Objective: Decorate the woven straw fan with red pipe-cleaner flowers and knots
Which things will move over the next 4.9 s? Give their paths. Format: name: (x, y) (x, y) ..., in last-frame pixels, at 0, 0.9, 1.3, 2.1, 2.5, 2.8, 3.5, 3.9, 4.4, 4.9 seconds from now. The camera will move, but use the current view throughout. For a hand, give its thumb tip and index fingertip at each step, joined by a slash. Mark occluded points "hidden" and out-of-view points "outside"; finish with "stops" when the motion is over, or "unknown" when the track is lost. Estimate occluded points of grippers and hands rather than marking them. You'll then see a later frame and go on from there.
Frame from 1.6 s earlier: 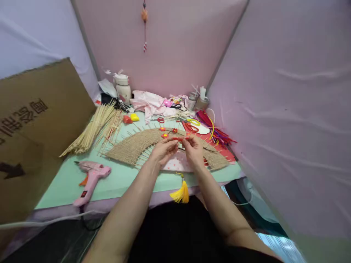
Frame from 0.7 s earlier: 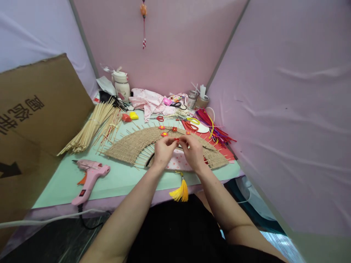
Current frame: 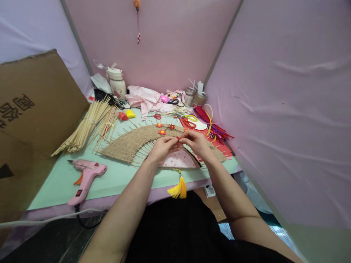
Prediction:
small red pipe-cleaner piece: (179, 139) (179, 139) (181, 144) (182, 146) (182, 144) (183, 146) (182, 145) (183, 144) (183, 146) (178, 138)
left hand: (180, 138)/(180, 140) (179, 138)/(177, 138) (182, 143)/(180, 142) (183, 145)/(180, 144) (184, 145)/(181, 142) (184, 146)/(182, 144) (180, 145)/(181, 143) (182, 145)/(182, 144) (182, 148)/(180, 145) (178, 137)/(176, 135)
right hand: (180, 139)/(181, 140) (183, 139)/(181, 139) (183, 144)/(181, 146) (185, 147)/(184, 147) (184, 146)/(184, 146) (185, 147)/(185, 147) (185, 143)/(183, 146) (184, 144)/(184, 145) (183, 146)/(184, 146) (179, 143)/(181, 145)

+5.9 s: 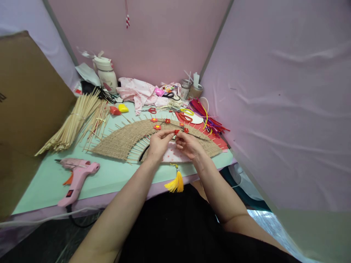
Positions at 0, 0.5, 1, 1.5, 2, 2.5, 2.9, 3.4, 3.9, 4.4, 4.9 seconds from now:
small red pipe-cleaner piece: (177, 132) (177, 134) (180, 136) (179, 137) (180, 137) (176, 137) (180, 136) (179, 138) (181, 136) (182, 139) (179, 137)
left hand: (175, 134)/(175, 130) (176, 134)/(176, 132) (180, 138)/(180, 134) (180, 137)/(179, 135) (181, 135)/(180, 134) (179, 135)/(177, 133) (180, 136)/(178, 136) (180, 135)/(178, 136) (181, 136)/(181, 137) (179, 136)/(181, 136) (180, 134)/(178, 135)
right hand: (175, 133)/(180, 136) (176, 135)/(180, 139) (178, 138)/(182, 143) (183, 136)/(181, 138) (183, 137)/(181, 138) (192, 136)/(189, 137) (183, 138)/(182, 140) (182, 139)/(180, 141) (181, 137)/(182, 141) (184, 139)/(182, 142) (182, 140)/(179, 140)

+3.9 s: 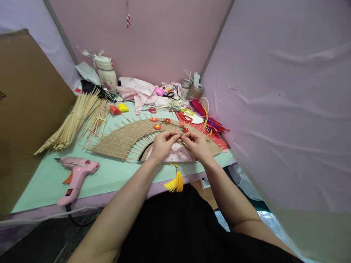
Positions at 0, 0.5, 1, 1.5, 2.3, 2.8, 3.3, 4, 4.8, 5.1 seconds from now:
right hand: (181, 137)/(181, 141) (183, 138)/(182, 142) (182, 140)/(179, 140) (179, 138)/(184, 141) (177, 136)/(181, 139) (181, 140)/(179, 139) (176, 139)/(181, 143) (185, 134)/(184, 136) (183, 135)/(182, 137) (183, 133)/(183, 133)

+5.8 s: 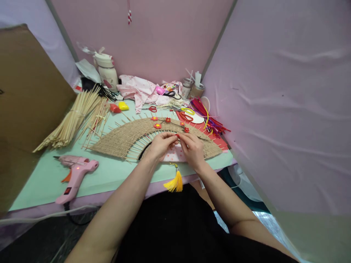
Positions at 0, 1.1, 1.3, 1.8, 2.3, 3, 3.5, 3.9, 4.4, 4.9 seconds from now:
right hand: (181, 138)/(175, 134) (181, 138)/(176, 133) (181, 136)/(179, 134) (183, 138)/(183, 139) (182, 137)/(181, 137) (183, 137)/(182, 138) (182, 137)/(182, 138) (181, 138)/(181, 139) (185, 140)/(185, 140) (184, 139)/(181, 137)

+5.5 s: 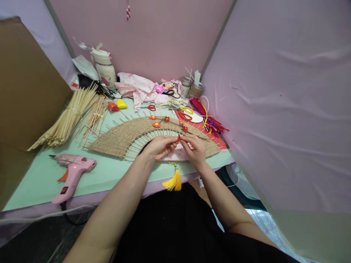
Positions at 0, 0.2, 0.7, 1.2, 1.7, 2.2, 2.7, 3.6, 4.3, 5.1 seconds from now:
small red pipe-cleaner piece: (179, 138) (180, 138) (184, 136) (183, 142) (180, 145) (181, 145) (173, 133) (174, 129) (176, 132) (176, 134)
left hand: (180, 139)/(179, 139) (181, 139)/(179, 140) (180, 136)/(180, 134) (182, 141)/(186, 140) (182, 144)/(186, 141) (180, 144)/(182, 143) (174, 131)/(170, 130) (174, 129)/(170, 128) (175, 131)/(172, 129) (177, 134)/(174, 132)
right hand: (182, 141)/(179, 138) (183, 141)/(180, 140) (184, 138)/(183, 142) (181, 142)/(183, 146) (181, 147)/(182, 150) (180, 143)/(182, 147) (176, 132)/(176, 128) (174, 132)/(174, 136) (181, 133)/(178, 133) (179, 135)/(176, 134)

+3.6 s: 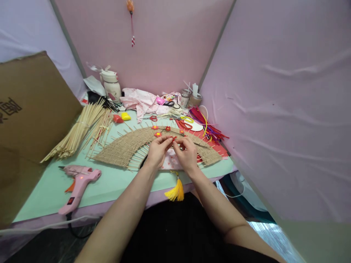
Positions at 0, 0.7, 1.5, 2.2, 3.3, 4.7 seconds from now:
small red pipe-cleaner piece: (174, 139) (176, 142) (177, 144) (183, 147) (178, 148) (175, 143)
left hand: (174, 139)/(171, 138) (176, 141)/(173, 139) (178, 143)/(175, 142) (182, 150)/(182, 149) (179, 152)/(178, 147) (176, 144)/(172, 142)
right hand: (175, 142)/(175, 145) (182, 142)/(179, 143) (180, 144)/(177, 143) (181, 149)/(182, 153) (181, 147)/(182, 150) (176, 143)/(177, 147)

